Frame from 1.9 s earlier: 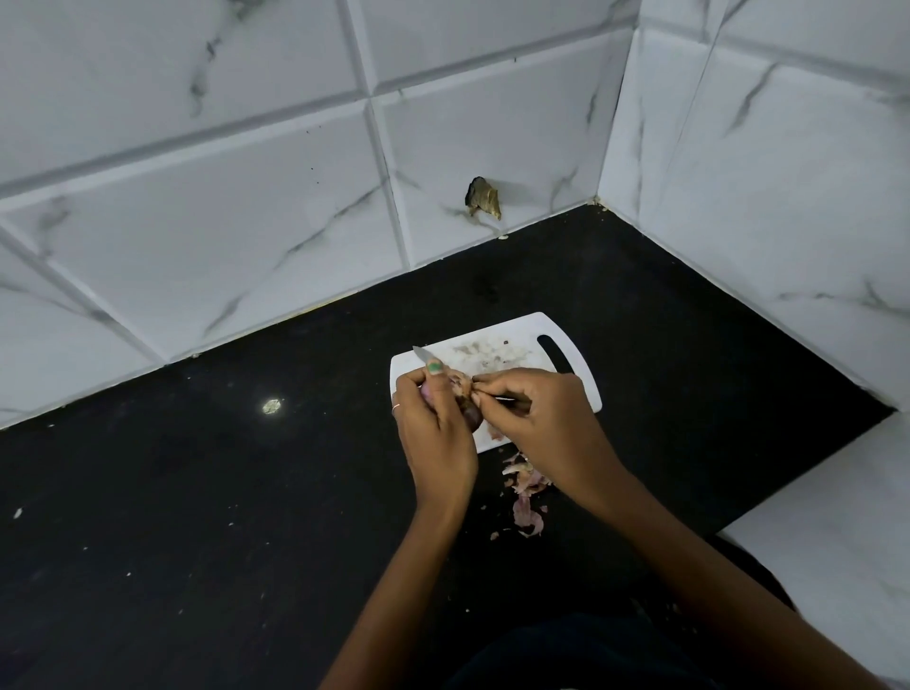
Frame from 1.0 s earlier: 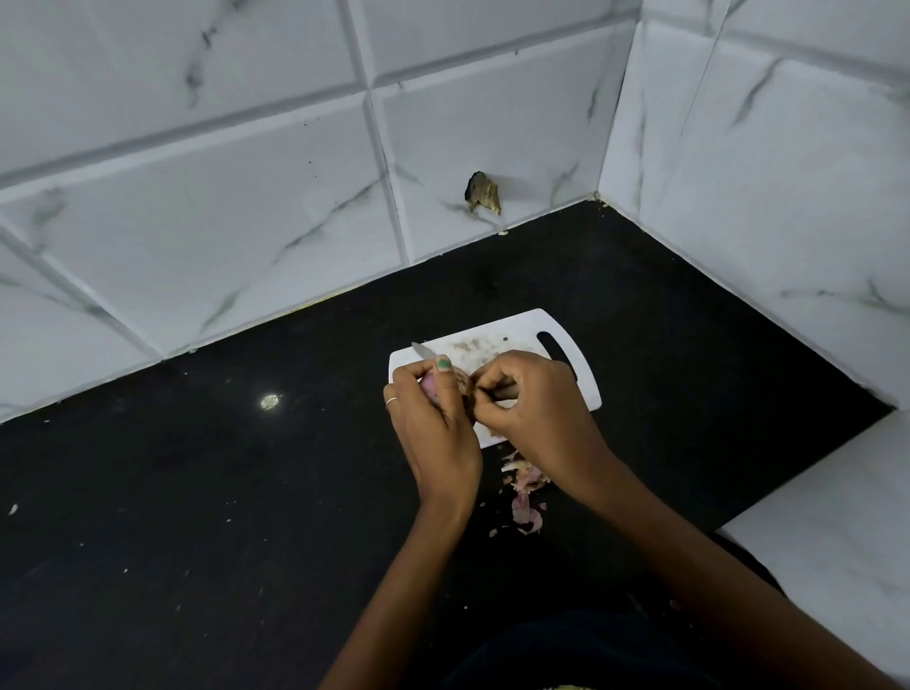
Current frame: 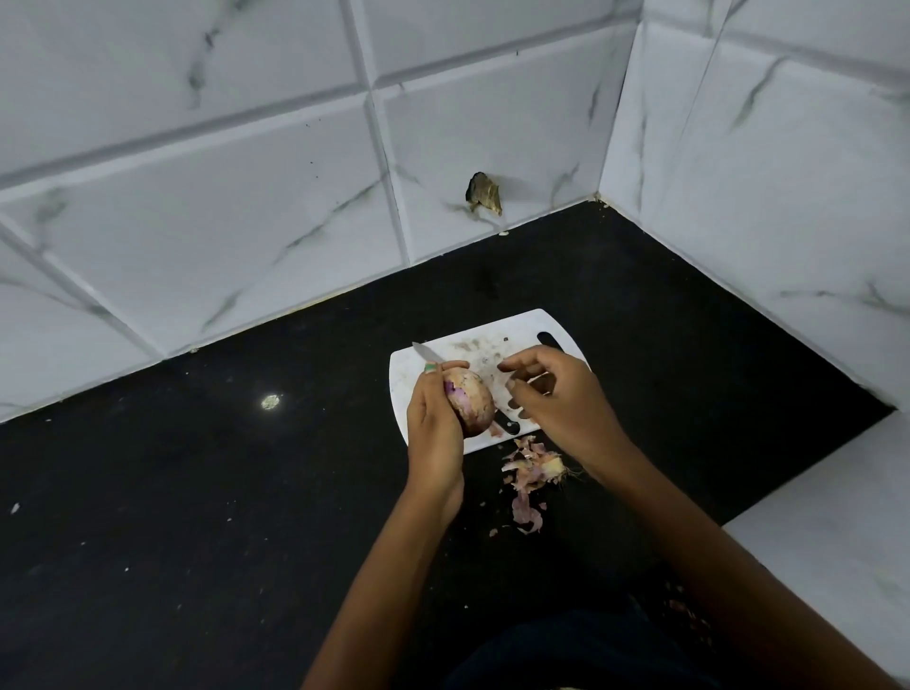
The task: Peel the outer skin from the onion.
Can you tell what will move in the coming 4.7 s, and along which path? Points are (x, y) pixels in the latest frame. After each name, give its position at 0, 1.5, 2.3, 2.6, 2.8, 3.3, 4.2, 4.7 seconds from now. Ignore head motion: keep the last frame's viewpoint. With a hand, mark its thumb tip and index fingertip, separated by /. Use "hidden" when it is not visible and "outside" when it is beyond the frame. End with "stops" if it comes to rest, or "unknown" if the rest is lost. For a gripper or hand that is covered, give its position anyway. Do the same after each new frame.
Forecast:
left hand: (434, 367)/(470, 364) (422, 358)/(463, 372) (415, 356)/(461, 368) (426, 358)/(461, 375) stops
right hand: (512, 376)/(499, 369) (481, 377)/(484, 387) (512, 403)/(514, 405) (473, 389)/(472, 376) (467, 401)/(473, 378) (493, 379)/(482, 374) (473, 388)/(479, 379) (497, 396)/(486, 384)

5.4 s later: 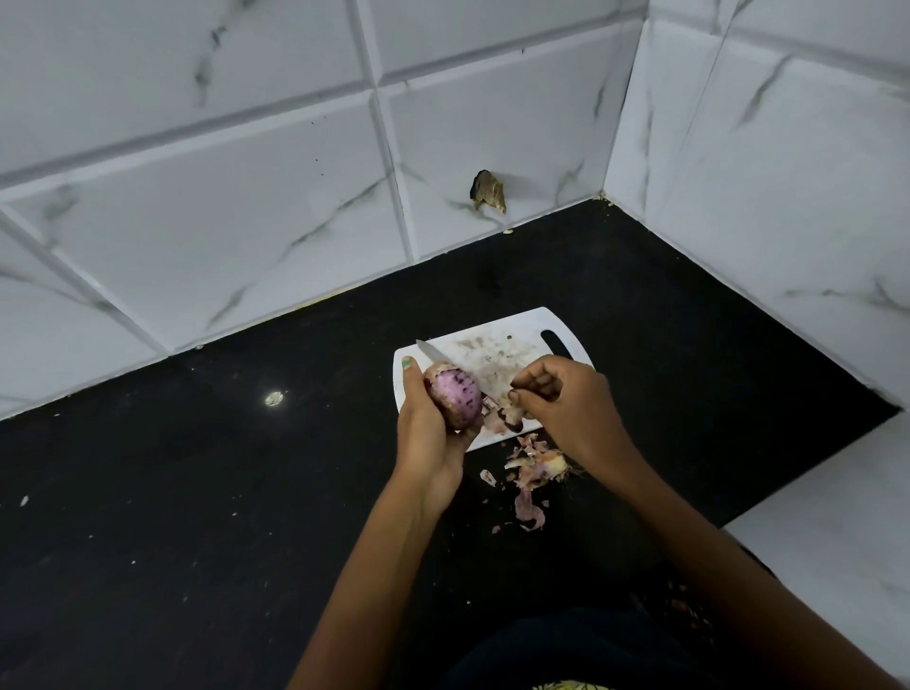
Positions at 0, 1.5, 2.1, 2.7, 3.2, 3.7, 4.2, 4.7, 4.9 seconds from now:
red onion: (454, 394) (453, 397) (463, 393) (458, 394) (465, 403) (461, 400) (460, 404) (468, 404) (471, 408)
left hand: (421, 355)/(466, 367) (420, 361)/(484, 388) (444, 346)/(492, 376) (440, 353)/(493, 383) (448, 358)/(497, 390) (443, 364)/(493, 381) (438, 365)/(489, 386) (467, 368)/(490, 385) (469, 371)/(494, 389)
right hand: (514, 392)/(514, 386) (522, 389)/(515, 394) (467, 397)/(479, 372) (477, 389)/(478, 371) (495, 399)/(484, 386) (478, 414)/(479, 386) (486, 403)/(486, 396) (474, 405)/(486, 396) (491, 393)/(498, 393)

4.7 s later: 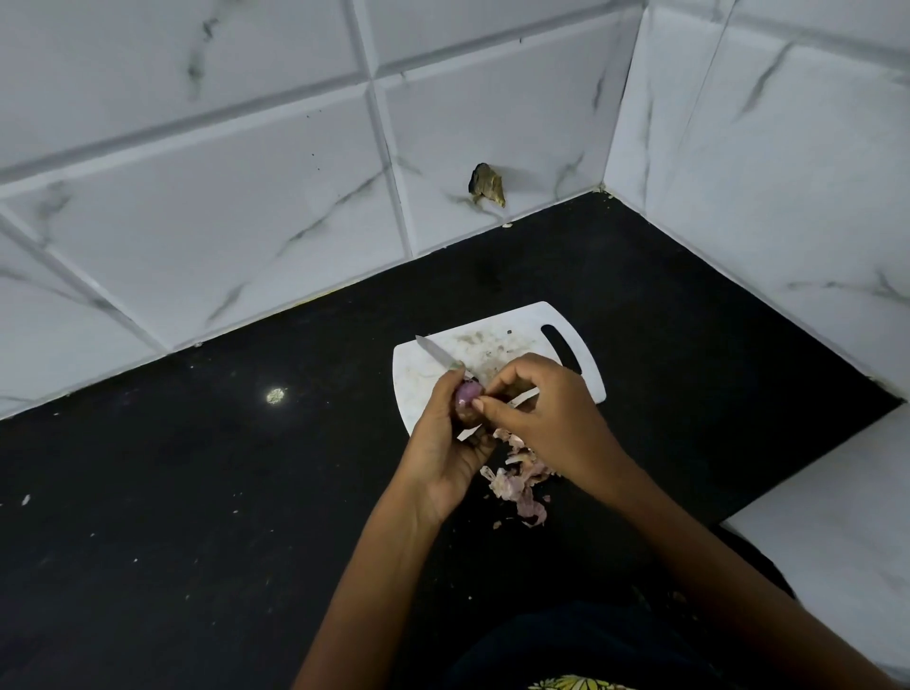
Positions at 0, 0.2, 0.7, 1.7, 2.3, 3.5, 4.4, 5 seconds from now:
red onion: (468, 400) (470, 404) (468, 398) (475, 396) (475, 400) (470, 399) (474, 393) (481, 381)
left hand: (466, 364)/(490, 380) (468, 367)/(494, 385) (447, 374)/(504, 397) (453, 365)/(513, 391) (450, 365)/(511, 399) (437, 366)/(514, 396) (445, 362)/(513, 402) (462, 360)/(499, 381)
right hand: (474, 400)/(486, 392) (491, 389)/(497, 389) (502, 380)/(498, 373) (477, 396)/(493, 382) (518, 381)/(520, 374) (479, 402)/(490, 385) (526, 396)/(526, 395) (507, 373)/(500, 362)

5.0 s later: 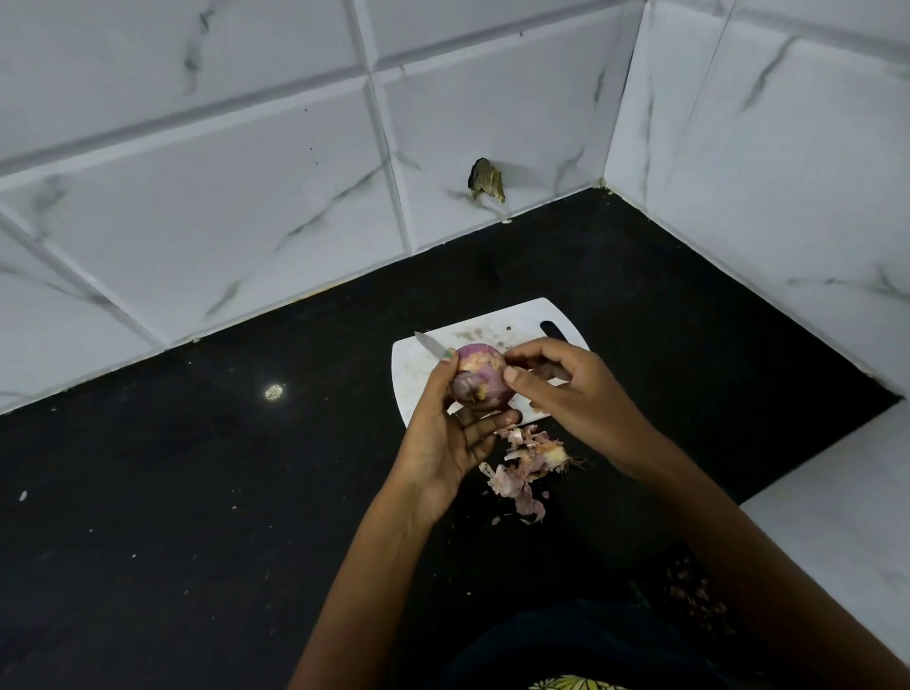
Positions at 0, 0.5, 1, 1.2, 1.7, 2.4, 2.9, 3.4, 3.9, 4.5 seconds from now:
red onion: (481, 377) (481, 391) (481, 396) (485, 396) (484, 392) (482, 397) (465, 385) (466, 388) (466, 386) (467, 395)
left hand: (461, 355)/(498, 377) (460, 348)/(497, 364) (454, 353)/(507, 371) (459, 355)/(511, 374) (464, 353)/(498, 384) (467, 349)/(492, 384) (452, 341)/(483, 371) (445, 349)/(480, 372) (426, 349)/(482, 370) (460, 350)/(483, 370)
right hand: (506, 369)/(499, 358) (485, 384)/(488, 365) (489, 376)/(494, 366) (485, 397)/(496, 366) (486, 391)/(497, 365) (501, 388)/(499, 372) (486, 377)/(484, 364) (484, 369)/(488, 363) (511, 383)/(511, 385) (481, 383)/(475, 369)

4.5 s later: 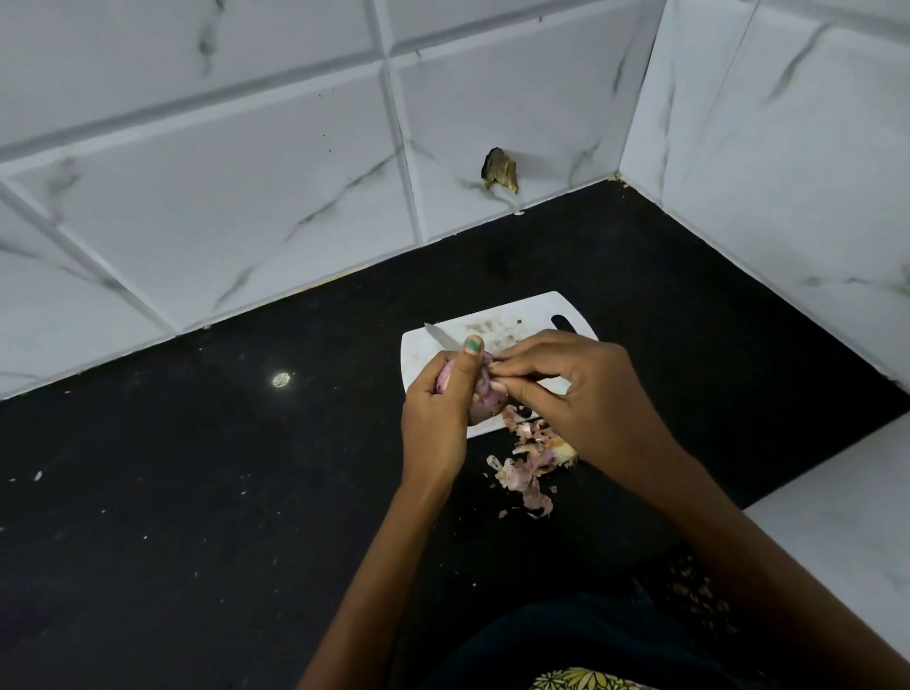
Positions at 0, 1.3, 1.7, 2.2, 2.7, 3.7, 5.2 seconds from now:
red onion: (479, 388) (516, 413) (498, 388) (491, 388) (482, 384) (475, 390) (481, 394)
left hand: (474, 343)/(496, 363) (504, 366)/(533, 393) (466, 353)/(513, 368) (469, 353)/(517, 364) (453, 355)/(513, 369) stops
right hand: (495, 376)/(488, 362) (516, 354)/(516, 360) (532, 364)/(522, 364) (492, 392)/(491, 355) (502, 375)/(500, 355) (522, 345)/(511, 349) (485, 399)/(490, 369)

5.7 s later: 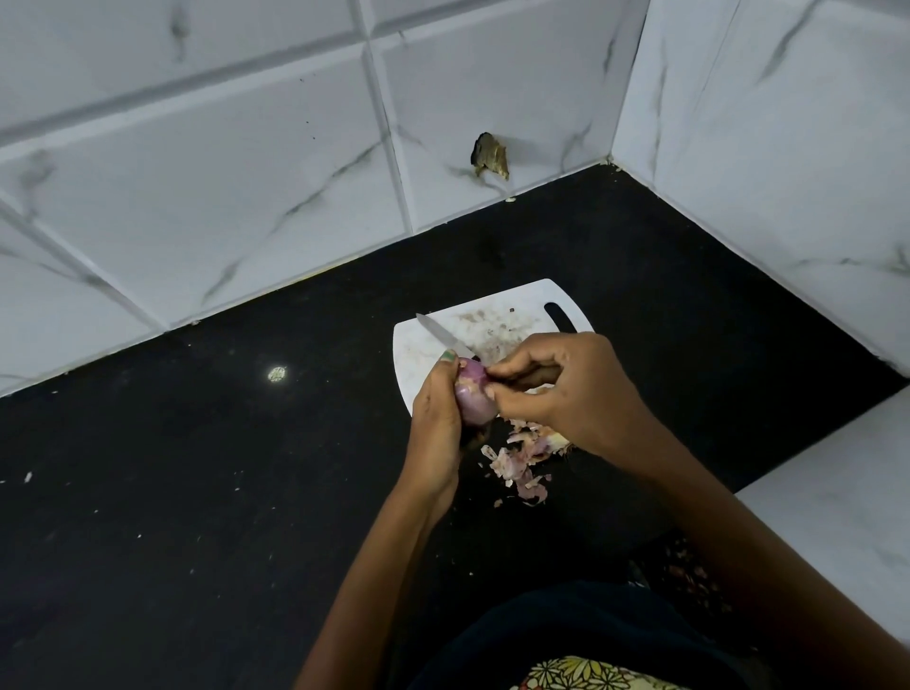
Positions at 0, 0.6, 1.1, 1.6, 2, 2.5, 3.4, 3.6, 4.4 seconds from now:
left hand: (451, 351)/(492, 384) (436, 344)/(488, 373) (446, 350)/(495, 382) (450, 341)/(506, 372) (451, 351)/(488, 381) (454, 356)/(503, 390) (433, 344)/(503, 364) (469, 357)/(516, 373) (452, 346)/(514, 363)
right hand: (491, 390)/(488, 375) (481, 385)/(472, 366) (494, 363)/(492, 367) (481, 387)/(480, 365) (484, 375)/(485, 376) (525, 361)/(521, 363) (486, 382)/(482, 367) (499, 363)/(492, 356) (520, 366)/(498, 347)

